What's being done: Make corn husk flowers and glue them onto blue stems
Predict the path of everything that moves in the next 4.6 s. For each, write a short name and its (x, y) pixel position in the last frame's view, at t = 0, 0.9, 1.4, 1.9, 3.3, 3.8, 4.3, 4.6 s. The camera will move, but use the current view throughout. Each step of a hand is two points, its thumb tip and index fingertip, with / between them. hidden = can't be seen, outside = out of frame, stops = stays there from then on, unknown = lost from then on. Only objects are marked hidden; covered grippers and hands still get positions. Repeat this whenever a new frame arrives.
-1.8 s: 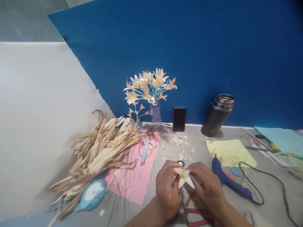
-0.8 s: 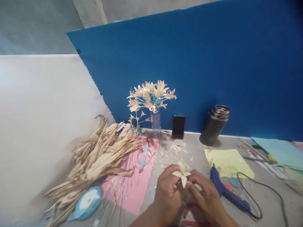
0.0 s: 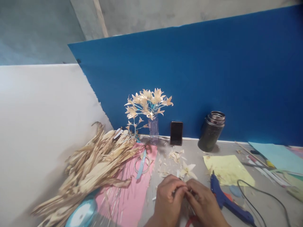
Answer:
left hand: (183, 186)/(188, 189) (143, 189)/(143, 194) (138, 189)/(138, 194) (134, 188)/(138, 192) unknown

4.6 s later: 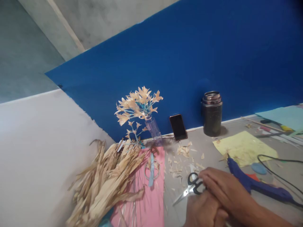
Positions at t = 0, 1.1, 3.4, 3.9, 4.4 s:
small black-handled scissors: (189, 189) (189, 189) (200, 189) hidden hidden
pale corn husk strip: hidden hidden hidden (93, 200) (196, 182)
left hand: (226, 218)/(226, 205) (242, 224)/(226, 226) (97, 185)/(95, 187) (88, 195)/(109, 190) (203, 214)/(194, 192)
right hand: (203, 176)/(202, 185) (205, 173)/(205, 175) (207, 191)/(203, 186) unknown

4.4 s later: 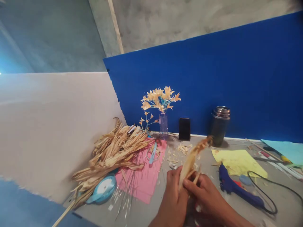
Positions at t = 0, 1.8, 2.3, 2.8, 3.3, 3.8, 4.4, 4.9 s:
pale corn husk strip: (189, 164) (176, 164) (135, 161) (60, 157) (96, 180) (191, 170) (185, 177) (181, 183)
broad tan corn husk piece: hidden hidden hidden (176, 144) (109, 132) (111, 129) stops
left hand: (188, 183)/(185, 172) (175, 166)/(175, 168) unknown
right hand: (184, 180)/(181, 186) (187, 185)/(179, 174) unknown

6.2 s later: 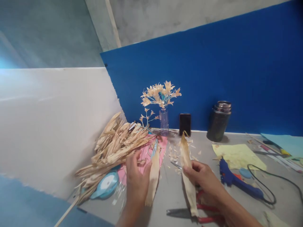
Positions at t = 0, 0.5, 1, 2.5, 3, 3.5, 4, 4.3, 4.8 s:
small black-handled scissors: (177, 166) (177, 166) (177, 166) hidden (198, 180) (195, 177) (199, 170) (193, 177) (192, 188)
pale corn husk strip: (188, 173) (179, 185) (152, 190) outside (149, 208) (173, 175) (168, 150) (164, 151) (175, 157)
narrow pale corn husk strip: (153, 177) (153, 183) stops
left hand: (154, 163)/(148, 156) (187, 180)/(184, 178) (158, 191)/(155, 192) outside (153, 205)/(153, 208) (176, 169)/(173, 165) (171, 147)/(167, 146) (167, 148)/(164, 148) (180, 159)/(173, 159)
right hand: (182, 165)/(186, 172) (186, 160)/(187, 170) (206, 200)/(204, 203) unknown

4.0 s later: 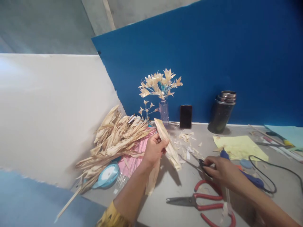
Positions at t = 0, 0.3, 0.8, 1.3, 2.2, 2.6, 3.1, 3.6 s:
small black-handled scissors: (199, 163) (194, 171) (193, 182) (196, 175) hidden hidden hidden hidden
pale corn husk strip: (167, 143) (164, 145) (175, 150) (166, 144) (190, 165) (195, 160) (197, 161) (208, 164)
left hand: (171, 140)/(167, 140) (167, 141)/(163, 141) (180, 152)/(173, 152) (170, 142)/(167, 143) (194, 162)/(188, 161) (192, 151)/(191, 155) (195, 154)/(194, 160) (208, 153)/(205, 160)
right hand: (205, 168)/(206, 172) (203, 183)/(202, 182) (203, 192)/(202, 188) (204, 181)/(204, 179) (192, 155)/(196, 168) (196, 152)/(196, 162) (199, 149)/(203, 161) (209, 149)/(211, 160)

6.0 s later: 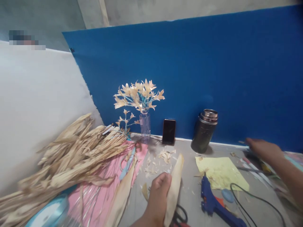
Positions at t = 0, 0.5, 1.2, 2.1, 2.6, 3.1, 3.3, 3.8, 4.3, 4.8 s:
pale corn husk strip: (174, 188) (168, 179) (183, 190) (181, 185) (191, 196) (194, 207) (190, 209) (189, 210) (175, 190) outside
thin wooden stick: hidden (204, 179) (181, 189) (208, 205) (183, 190) (196, 190) (193, 198) (205, 196) (191, 197) (195, 206)
left hand: (172, 172)/(171, 186) (165, 166)/(165, 176) (179, 183)/(176, 191) (162, 176)/(163, 192) (178, 187)/(177, 203) (190, 200)/(181, 212) (196, 221)/(183, 216) (195, 225)/(176, 218) (181, 202)/(177, 199) (156, 192)/(152, 199)

